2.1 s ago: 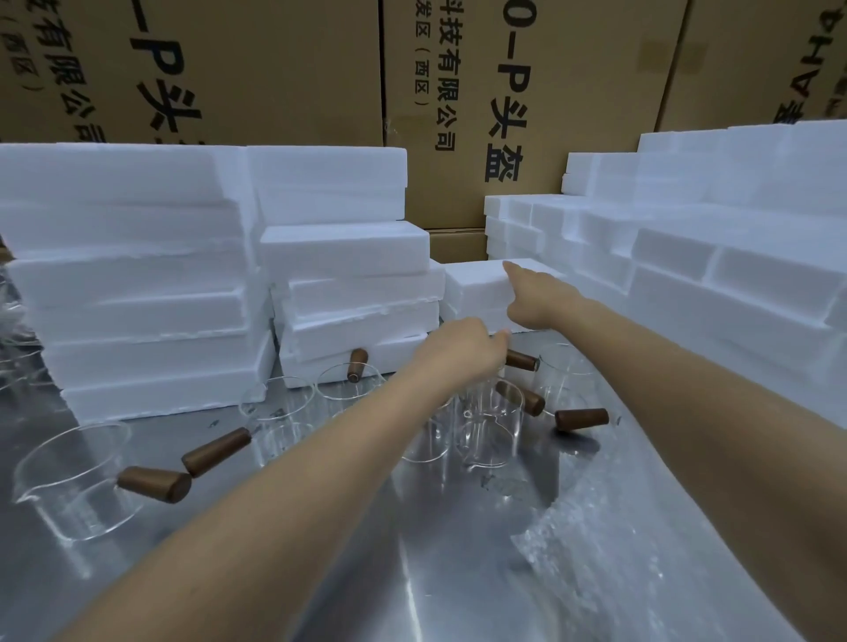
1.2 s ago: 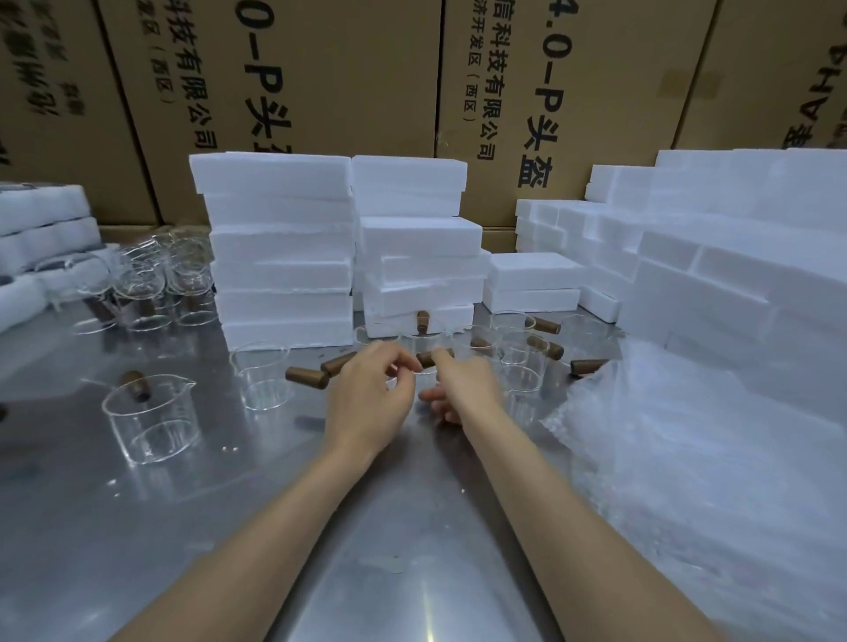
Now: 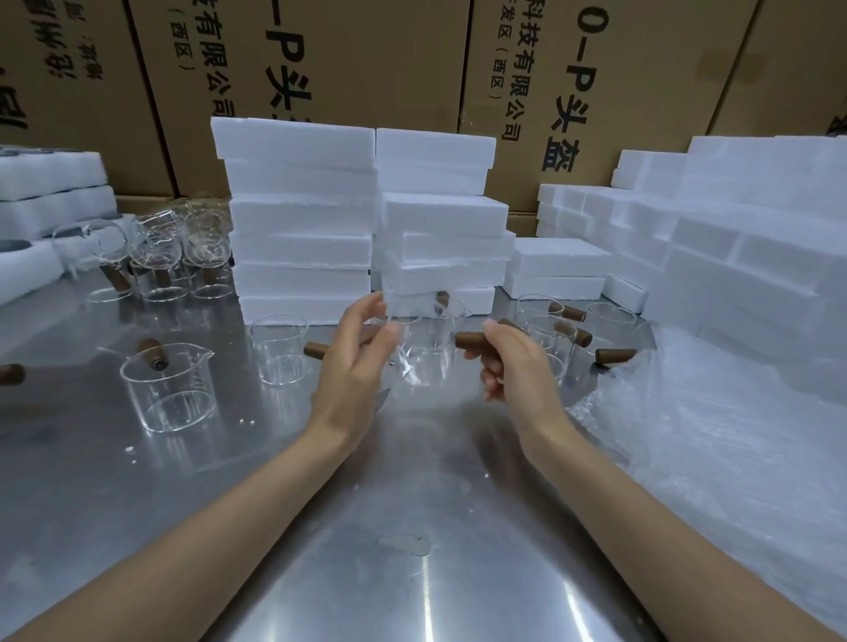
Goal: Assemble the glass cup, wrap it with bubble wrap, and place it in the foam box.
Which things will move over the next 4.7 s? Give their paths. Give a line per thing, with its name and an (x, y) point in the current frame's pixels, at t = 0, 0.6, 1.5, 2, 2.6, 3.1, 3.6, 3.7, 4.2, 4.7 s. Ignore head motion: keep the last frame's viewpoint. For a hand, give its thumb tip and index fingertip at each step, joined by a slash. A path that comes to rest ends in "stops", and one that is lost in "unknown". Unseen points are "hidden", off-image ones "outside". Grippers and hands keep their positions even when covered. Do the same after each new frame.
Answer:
ribbed glass cup with wooden handle: (426, 351) (414, 346) (412, 374) (435, 356) (416, 373) (436, 354) (430, 358) (436, 347) (427, 355) (432, 367)
left hand: (398, 322)/(394, 292) (432, 332)/(427, 314) (416, 318)/(421, 334) (409, 360)/(440, 322) (460, 367)/(424, 342) (475, 390)/(453, 310) (437, 319)/(444, 346) (433, 314)/(443, 318) (478, 375)/(440, 329) (423, 333)/(444, 335)
right hand: (483, 321)/(458, 342) (477, 324)/(459, 344) (468, 323)/(450, 380) (489, 328)/(468, 377) (473, 331)/(459, 388) (486, 349)/(467, 377) (470, 319)/(477, 382) (480, 325)/(481, 383) (463, 363)/(466, 401) (466, 366)/(476, 403)

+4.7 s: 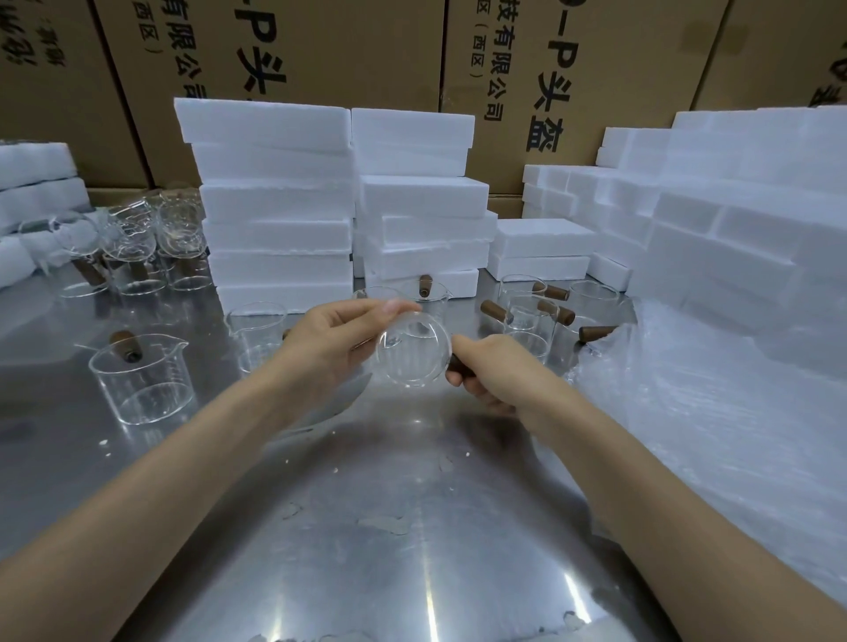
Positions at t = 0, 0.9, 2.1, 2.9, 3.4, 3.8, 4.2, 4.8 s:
ribbed glass cup with wooden handle: (413, 349) (402, 343) (394, 339) (399, 322) (421, 307) (418, 310) (438, 311) (410, 315)
left hand: (399, 313)/(421, 315) (446, 329)/(413, 307) (401, 307)/(408, 296) (421, 357)/(392, 274) (429, 349)/(373, 240) (424, 344)/(405, 263) (439, 343)/(368, 232) (425, 346)/(408, 272)
right hand: (446, 347)/(456, 382) (444, 338)/(444, 383) (435, 342)/(475, 368) (453, 294)/(438, 310) (425, 307)/(416, 303) (420, 297)/(412, 296) (429, 299)/(424, 313) (415, 316)/(415, 298)

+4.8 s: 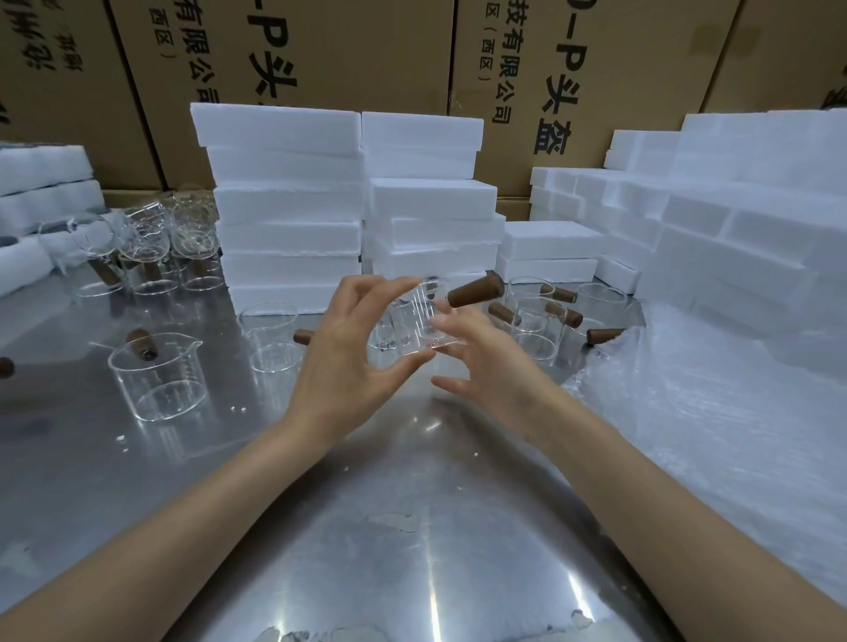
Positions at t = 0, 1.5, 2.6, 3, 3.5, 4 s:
ribbed glass cup with wooden handle: (421, 316) (428, 371) stops
bubble wrap bag: hidden hidden (686, 391) (575, 246) (419, 254) (394, 291)
left hand: (435, 347)/(418, 274) (448, 398)/(406, 318) (398, 325)/(397, 303) (443, 350)/(421, 273) (382, 279)/(379, 295) (391, 292)/(359, 314)
right hand: (425, 317)/(425, 300) (484, 329)/(476, 339) (725, 295)/(716, 280) (560, 124)/(591, 129) (535, 235)/(533, 254) (466, 300)/(466, 300)

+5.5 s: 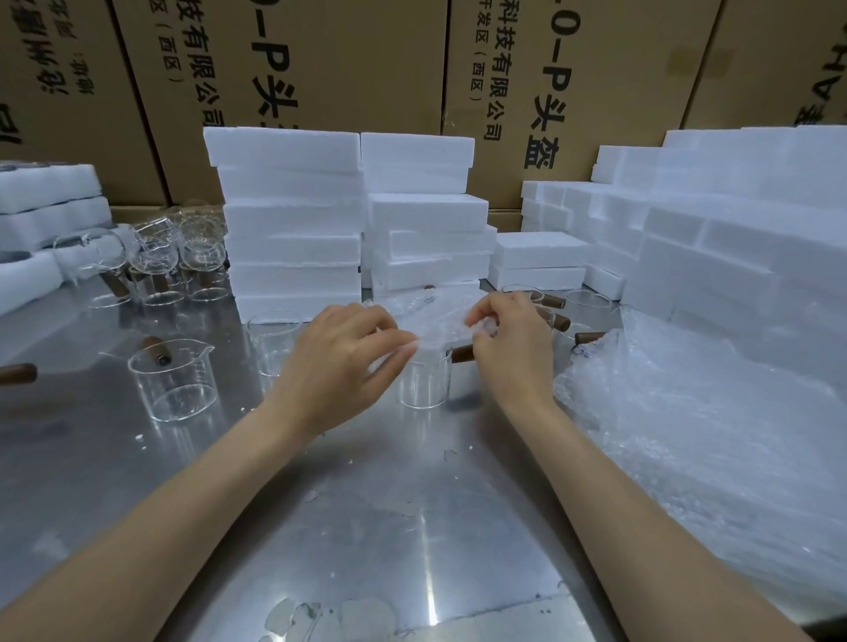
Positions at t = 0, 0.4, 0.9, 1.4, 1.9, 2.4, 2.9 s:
ribbed glass cup with wooden handle: (422, 377) (418, 375) (409, 387) (424, 316) (421, 320) (408, 345) hidden
bubble wrap bag: (430, 318) (425, 322) (419, 313) (420, 315) (425, 309) (416, 329) (356, 292)
left hand: (411, 341)/(407, 339) (367, 321)/(375, 317) (363, 302)/(347, 301) (392, 362)/(380, 280) (384, 327)/(396, 279) (388, 301)/(386, 285) (445, 318)/(450, 306)
right hand: (488, 322)/(470, 314) (463, 333)/(453, 351) (437, 350)/(452, 386) (470, 291)/(463, 330) (465, 279)/(462, 321) (447, 305)/(439, 337) (415, 330)/(414, 360)

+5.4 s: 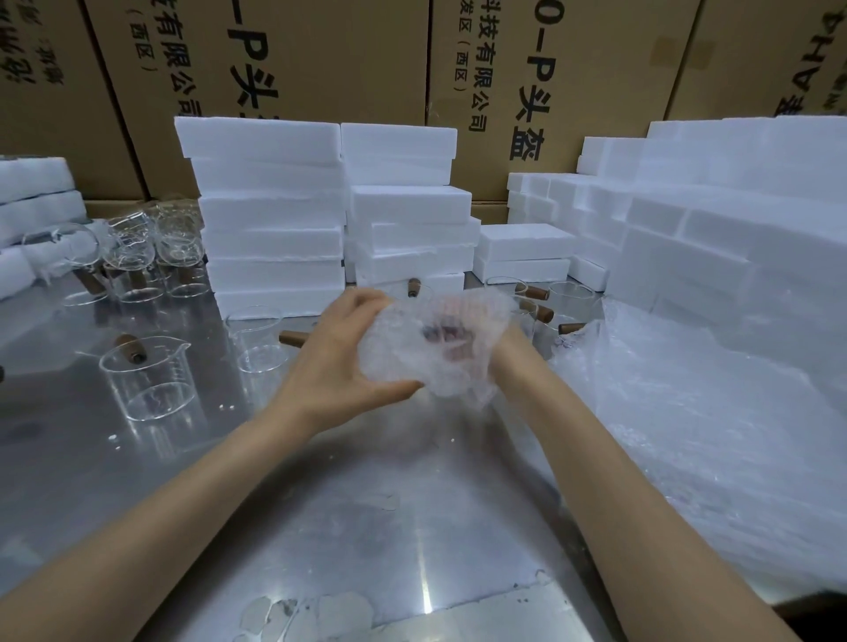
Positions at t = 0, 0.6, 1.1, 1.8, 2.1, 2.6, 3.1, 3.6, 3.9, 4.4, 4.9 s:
ribbed glass cup with wooden handle: (401, 347) (390, 345) (411, 379) (399, 380) (390, 381) (388, 376) (390, 379) (391, 380) (388, 383) (417, 393) (417, 393)
bubble wrap bag: (434, 342) (403, 300) (425, 331) (384, 340) (384, 348) (387, 363) (391, 371) (392, 378) (389, 380) (425, 387) (425, 387)
left hand: (422, 381)/(405, 312) (387, 309)/(377, 311) (424, 407)/(430, 361) (423, 373)/(429, 330) (417, 381)/(428, 336) (417, 384)/(400, 325) (403, 384)/(389, 369) (409, 381)/(389, 377) (379, 368)/(370, 370) (374, 296)/(391, 293) (395, 236)/(365, 228)
right hand: (456, 312)/(446, 317) (421, 283)/(437, 300) (464, 278)/(463, 310) (419, 340)/(397, 328) (418, 337)/(395, 341) (406, 350)/(398, 364) (400, 341)/(408, 384) (405, 324)/(402, 362) (385, 348)/(396, 379) (424, 269)/(414, 311) (488, 192)/(489, 205)

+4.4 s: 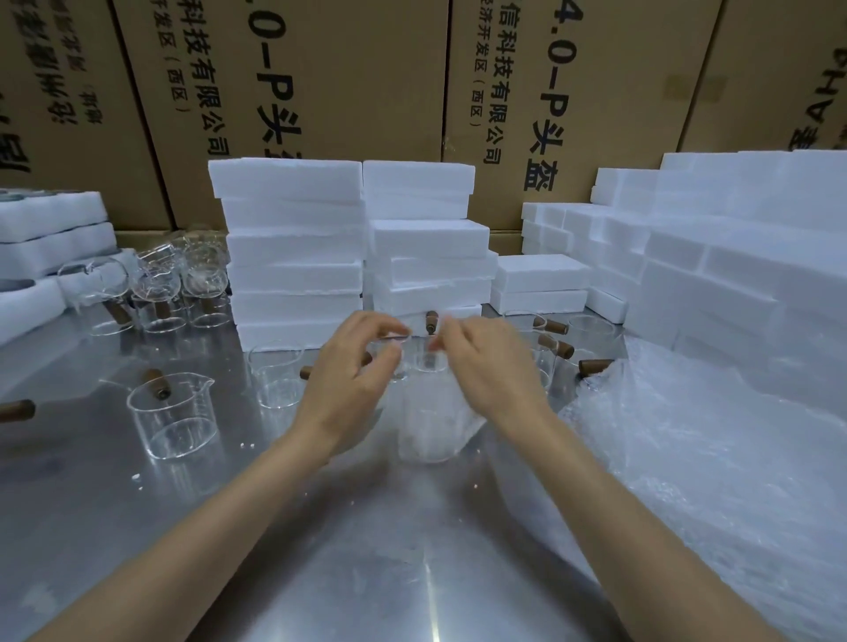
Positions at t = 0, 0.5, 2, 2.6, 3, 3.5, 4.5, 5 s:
ribbed glass cup with wooden handle: (430, 421) (430, 421) (430, 421) (430, 421) (430, 421) (404, 343) (414, 377) hidden
bubble wrap bag: (435, 418) (435, 418) (435, 418) (435, 418) (435, 418) (415, 338) (422, 375) hidden
white foam box lid: (429, 238) (429, 238) (429, 321) (455, 349) (541, 276) (542, 274) (454, 324) (434, 345)
white foam box base: (437, 269) (437, 269) (435, 381) (433, 408) (450, 398) (450, 398) (450, 398) (440, 414)
left hand: (397, 337)/(413, 333) (414, 272)/(385, 262) (392, 362)/(346, 320) (402, 420)/(384, 375) (454, 430)/(441, 359) (437, 359)/(416, 300) (411, 390)/(419, 339) (389, 351)/(366, 322)
right hand: (447, 311)/(435, 350) (506, 228)/(507, 240) (500, 304)/(502, 341) (528, 318)/(526, 340) (581, 325)/(556, 325) (580, 326)/(555, 328) (533, 316)/(521, 328) (513, 317)/(498, 327)

